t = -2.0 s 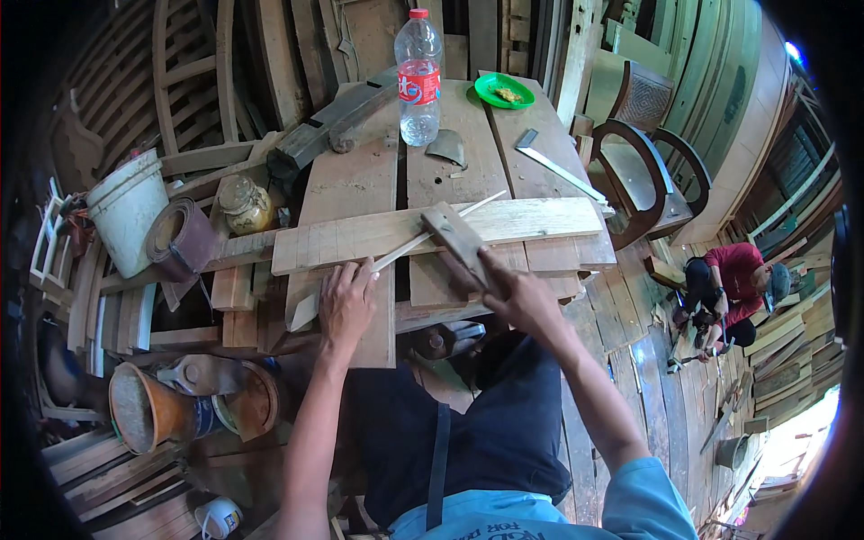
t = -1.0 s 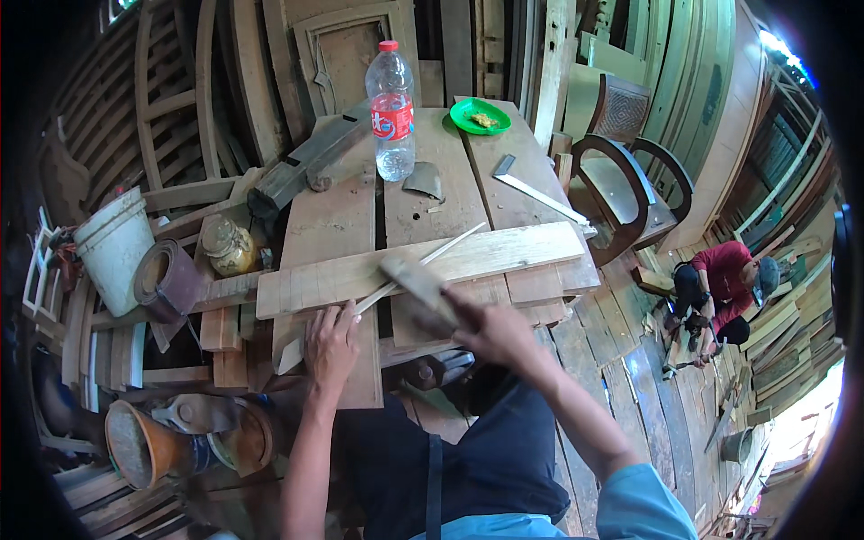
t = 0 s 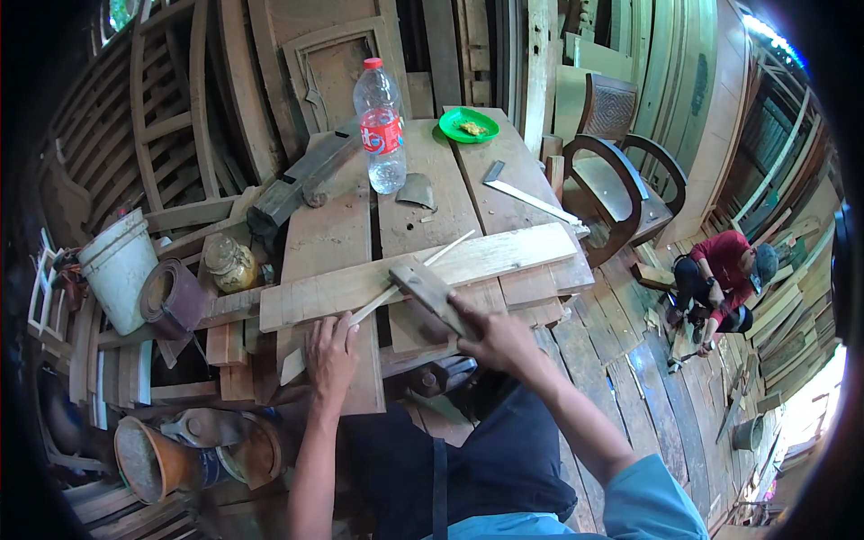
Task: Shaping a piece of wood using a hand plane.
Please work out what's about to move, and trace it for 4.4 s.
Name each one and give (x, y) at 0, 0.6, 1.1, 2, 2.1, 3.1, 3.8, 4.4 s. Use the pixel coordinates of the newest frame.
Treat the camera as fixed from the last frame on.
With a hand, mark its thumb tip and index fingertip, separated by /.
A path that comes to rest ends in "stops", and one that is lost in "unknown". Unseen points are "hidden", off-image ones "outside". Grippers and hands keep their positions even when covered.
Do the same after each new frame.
flat rectangular wooden sanding block: (436, 297) (443, 293) (482, 258) (418, 303) (480, 255) (473, 259) stops
right hand: (465, 332)/(466, 282) (467, 332)/(470, 283) (476, 312)/(489, 266) (451, 340)/(449, 288) (465, 307)/(482, 267) (461, 306)/(476, 264) (461, 312)/(484, 264) (467, 308)/(489, 263)

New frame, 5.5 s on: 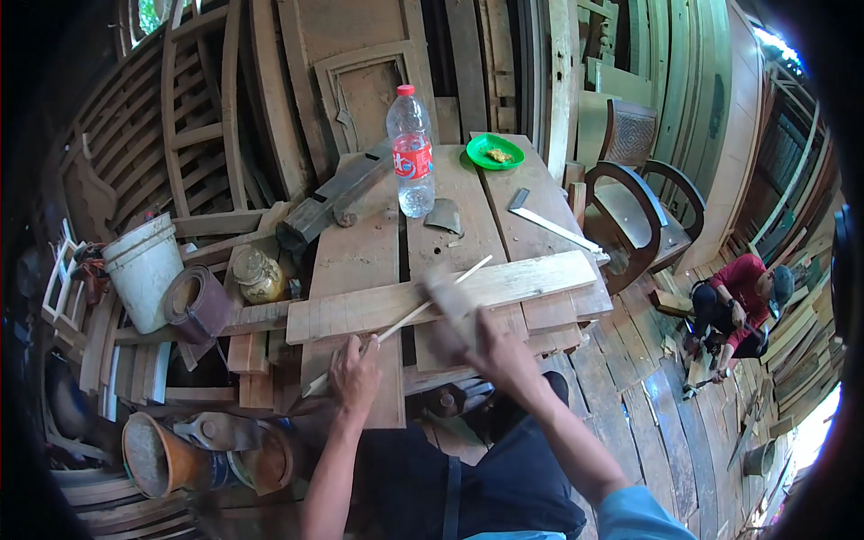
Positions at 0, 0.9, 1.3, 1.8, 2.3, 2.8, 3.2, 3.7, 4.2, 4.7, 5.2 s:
flat rectangular wooden sanding block: (455, 310) (488, 290) (472, 299) (454, 312) (457, 313) (491, 294) (487, 296) (462, 309) (450, 321) (493, 291) (441, 332)
right hand: (466, 358)/(485, 309) (480, 343)/(502, 297) (473, 351)/(493, 300) (472, 351)/(490, 303) (467, 360)/(485, 314) (484, 339)/(506, 299) (482, 341)/(502, 298) (479, 344)/(499, 299) (470, 367)/(482, 315) (484, 348)/(504, 302) (470, 367)/(484, 316)

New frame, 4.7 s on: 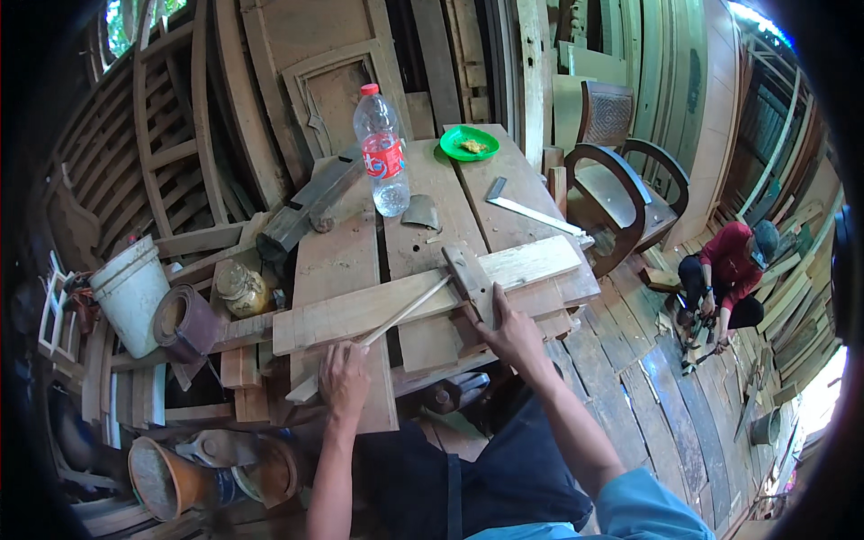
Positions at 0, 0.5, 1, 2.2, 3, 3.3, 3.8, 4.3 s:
flat rectangular wooden sanding block: (473, 285) (424, 331) (443, 316) (461, 298) (427, 328) (419, 332) (459, 305) (453, 300)
right hand: (469, 343)/(484, 295) (456, 363)/(466, 311) (463, 358)/(472, 311) (461, 353)/(478, 303) (456, 357)/(466, 303) (455, 366)/(462, 309) (470, 353)/(483, 304) (469, 342)/(485, 292)

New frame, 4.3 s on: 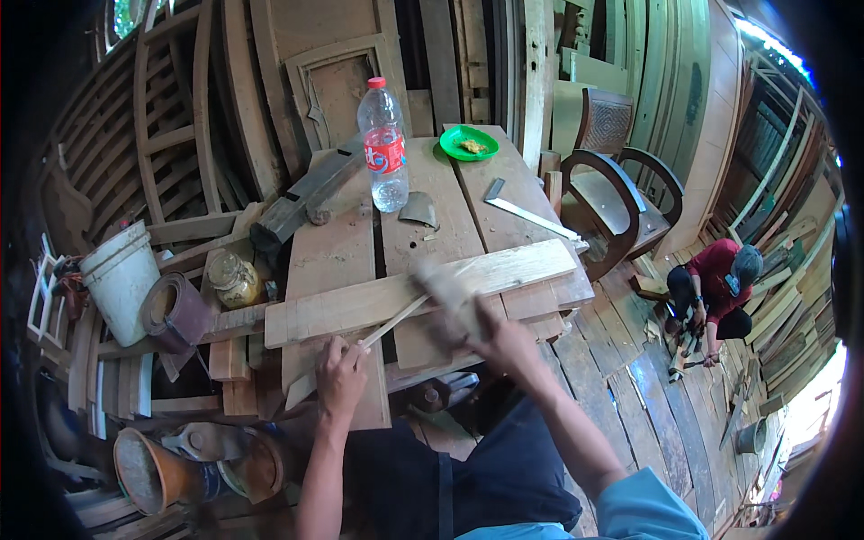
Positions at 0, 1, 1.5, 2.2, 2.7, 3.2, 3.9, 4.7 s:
flat rectangular wooden sanding block: (451, 298) (472, 281) (417, 335) (435, 319) (446, 300) (461, 286) (466, 281) (422, 329)
right hand: (465, 341)/(484, 292) (469, 332)/(487, 287) (454, 365)/(456, 314) (465, 345)/(477, 298) (468, 344)/(475, 296) (466, 330)/(481, 282) (459, 326)/(475, 283) (457, 361)/(465, 308)

